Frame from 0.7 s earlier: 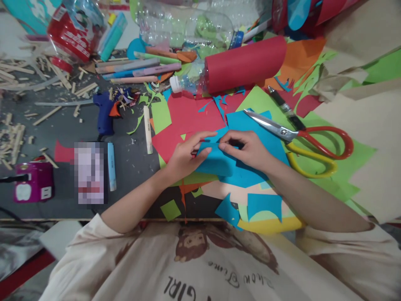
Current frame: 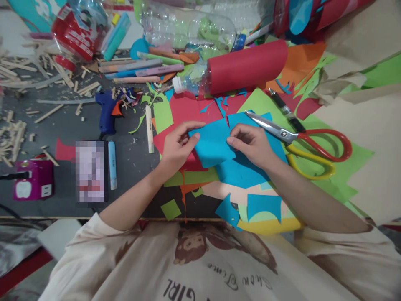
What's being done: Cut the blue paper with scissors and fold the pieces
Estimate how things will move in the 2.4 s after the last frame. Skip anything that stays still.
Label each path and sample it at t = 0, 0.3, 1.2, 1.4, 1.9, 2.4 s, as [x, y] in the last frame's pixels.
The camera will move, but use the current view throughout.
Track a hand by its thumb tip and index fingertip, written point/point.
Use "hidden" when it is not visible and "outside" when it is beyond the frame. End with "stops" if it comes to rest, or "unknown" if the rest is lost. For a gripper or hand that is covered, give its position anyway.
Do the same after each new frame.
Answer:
small blue paper rectangle: [212, 143] [212, 143] [213, 140] [213, 136] [215, 132] [218, 129]
left hand: [217, 134]/[223, 125] [217, 134]/[223, 126] [221, 134]/[212, 110] [223, 136]/[214, 112] [219, 132]/[210, 126] [220, 135]/[224, 134]
right hand: [241, 139]/[250, 144] [243, 139]/[250, 145] [243, 134]/[252, 143] [245, 131]/[253, 141] [247, 130]/[252, 140] [252, 125]/[256, 137]

